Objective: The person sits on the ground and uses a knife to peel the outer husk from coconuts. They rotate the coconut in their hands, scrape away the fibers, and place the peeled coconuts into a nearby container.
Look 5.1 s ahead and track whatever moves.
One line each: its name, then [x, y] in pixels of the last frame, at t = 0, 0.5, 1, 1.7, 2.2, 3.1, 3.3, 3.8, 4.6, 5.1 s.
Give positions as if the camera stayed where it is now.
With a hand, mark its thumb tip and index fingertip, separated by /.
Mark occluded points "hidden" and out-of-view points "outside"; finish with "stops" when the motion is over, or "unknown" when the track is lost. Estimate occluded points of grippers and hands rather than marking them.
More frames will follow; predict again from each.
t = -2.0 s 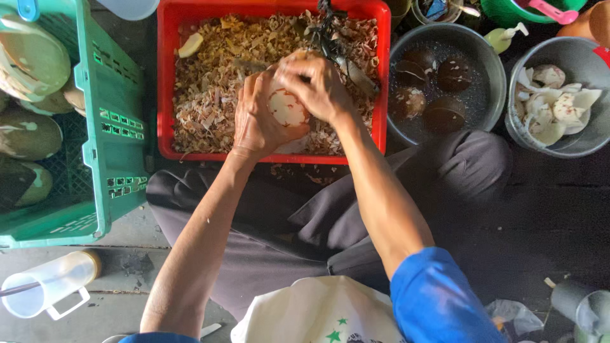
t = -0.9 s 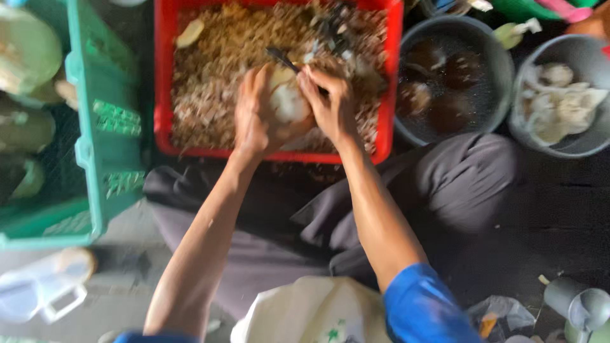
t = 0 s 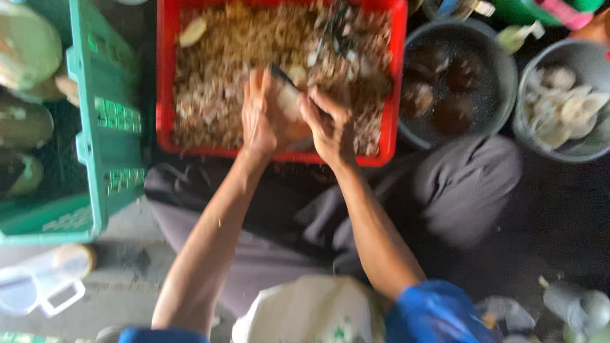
white peeled coconut: [288, 105] [294, 96] [283, 103] [290, 95] [300, 101] [299, 98] [297, 98] [293, 95] [307, 102] [305, 99]
dark-bladed peeling knife: [287, 80] [327, 64] [256, 84] hidden hidden [318, 74] [317, 75] [313, 79] [326, 63] [287, 85]
left hand: [310, 118]/[268, 65] [312, 128]/[269, 48] [306, 106]/[281, 66] [314, 114]/[280, 64] [315, 136]/[272, 68] [314, 124]/[273, 64] [317, 110]/[275, 61] [318, 116]/[279, 68] [324, 132]/[271, 66] [328, 113]/[298, 61]
right hand: [309, 92]/[307, 88] [335, 85]/[335, 74] [293, 89]/[294, 88] [304, 89]/[302, 90] [323, 91]/[316, 93] [321, 83]/[316, 85] [324, 86]/[318, 79] [314, 94]/[313, 90] [339, 78]/[337, 71] [314, 87]/[315, 85]

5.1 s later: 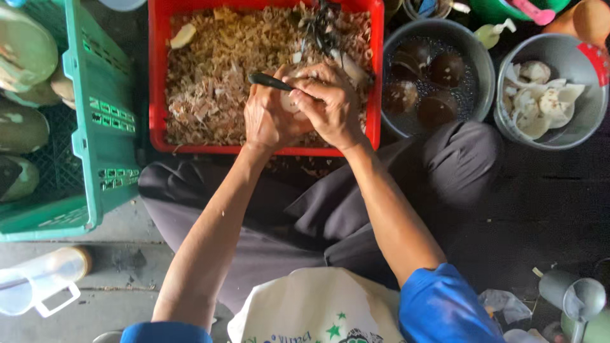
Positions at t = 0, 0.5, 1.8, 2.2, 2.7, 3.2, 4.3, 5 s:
dark-bladed peeling knife: [274, 83] [283, 74] hidden [293, 68] [297, 78] [322, 68] [281, 65] [288, 66]
left hand: [316, 110]/[284, 61] [317, 112]/[283, 71] [315, 109]/[287, 58] [312, 122]/[293, 71] [316, 124]/[293, 77] [291, 137]/[297, 65] [304, 110]/[265, 62] [305, 123]/[281, 57]
right hand: [300, 83]/[301, 82] [311, 81]/[306, 82] [321, 86]/[323, 79] [317, 78]/[316, 73] [322, 86]/[316, 91] [328, 88]/[321, 91] [297, 87]/[296, 80] [308, 86]/[306, 85]

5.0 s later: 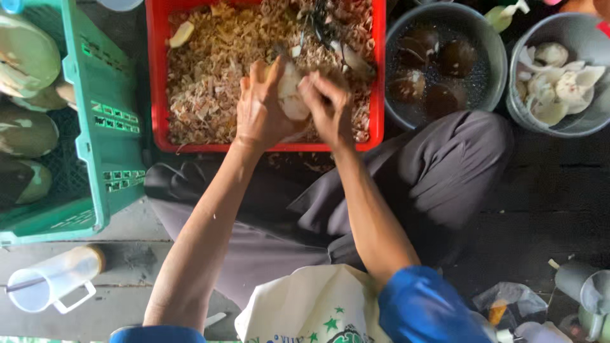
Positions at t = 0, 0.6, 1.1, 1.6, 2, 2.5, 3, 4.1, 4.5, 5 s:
dark-bladed peeling knife: [289, 63] [308, 62] [308, 68] [308, 60] [288, 66] [258, 75] [325, 63] hidden hidden hidden
left hand: [307, 120]/[280, 55] [312, 113]/[274, 58] [308, 118]/[268, 52] [316, 117]/[277, 66] [309, 108]/[266, 62] [286, 87]/[264, 56] [314, 119]/[279, 72] [316, 109]/[277, 78] [319, 115]/[266, 65] [318, 117]/[273, 64]
right hand: [310, 83]/[307, 81] [316, 82]/[314, 75] [317, 90]/[314, 87] [316, 81]/[315, 88] [316, 85]/[313, 80] [291, 82]/[290, 76] [330, 81]/[329, 77] [304, 80]/[300, 78] [322, 82]/[317, 81] [322, 82]/[318, 78]

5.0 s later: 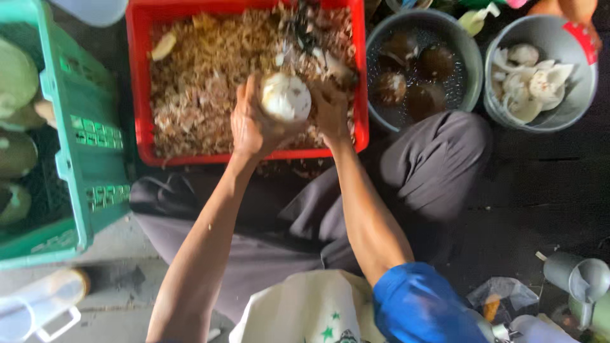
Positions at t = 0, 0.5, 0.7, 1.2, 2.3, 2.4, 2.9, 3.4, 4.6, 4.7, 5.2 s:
white peeled coconut: [285, 99] [286, 101] [281, 100] [274, 100] [288, 102] [286, 99] [282, 101] [282, 101] [274, 98] stops
dark-bladed peeling knife: hidden [280, 64] [279, 70] [252, 92] [300, 65] [293, 65] [272, 76] [299, 77] [266, 59] [269, 65] [280, 69]
left hand: [306, 121]/[259, 70] [304, 126]/[263, 81] [305, 115]/[252, 68] [294, 112]/[264, 73] [307, 119]/[259, 71] [307, 125]/[256, 78] [303, 118]/[255, 78] [300, 122]/[249, 79] [294, 123]/[245, 70] [295, 124]/[246, 70] [297, 119]/[246, 73]
right hand: [309, 86]/[305, 83] [291, 86]/[290, 83] [302, 88]/[299, 87] [283, 92]/[282, 89] [301, 88]/[297, 84] [308, 87]/[307, 82] [294, 92]/[295, 84] [310, 98]/[307, 97] [277, 76]/[275, 74] [287, 75]/[282, 71] [287, 86]/[286, 82]

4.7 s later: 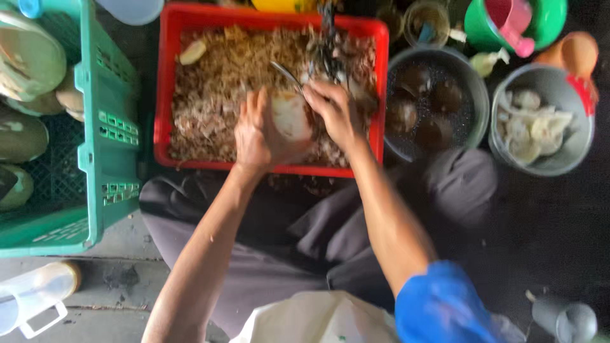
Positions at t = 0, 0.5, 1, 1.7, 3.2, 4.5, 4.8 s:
dark-bladed peeling knife: [290, 78] [299, 83] [308, 87] [282, 69] [264, 73] [293, 72] [292, 91]
left hand: [308, 138]/[267, 80] [310, 133]/[266, 84] [310, 132]/[266, 78] [305, 140]/[267, 79] [307, 136]/[262, 80] [311, 138]/[268, 80] [313, 131]/[281, 89]
right hand: [306, 89]/[300, 85] [305, 101]/[304, 96] [314, 106]/[314, 106] [296, 80]/[290, 78] [279, 79]/[281, 80] [305, 88]/[304, 90] [309, 96]/[305, 94]

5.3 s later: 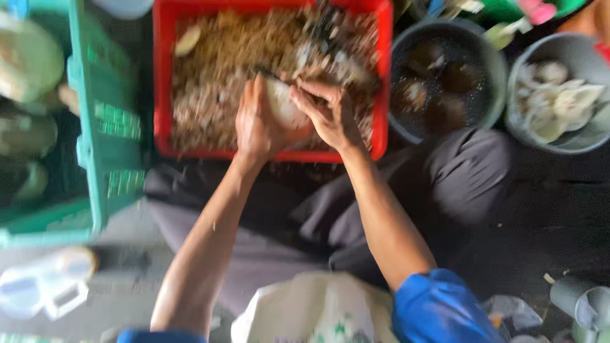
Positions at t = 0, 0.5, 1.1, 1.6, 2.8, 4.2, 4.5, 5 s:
dark-bladed peeling knife: [276, 77] [294, 72] [255, 77] [296, 68] [295, 74] [296, 71] [301, 78] [261, 60]
right hand: [306, 89]/[299, 85] [306, 93]/[301, 94] [289, 88]/[285, 86] [304, 93]/[301, 93] [307, 92]/[301, 93] [307, 98]/[305, 86] [315, 97]/[313, 85] [271, 76]/[272, 72]

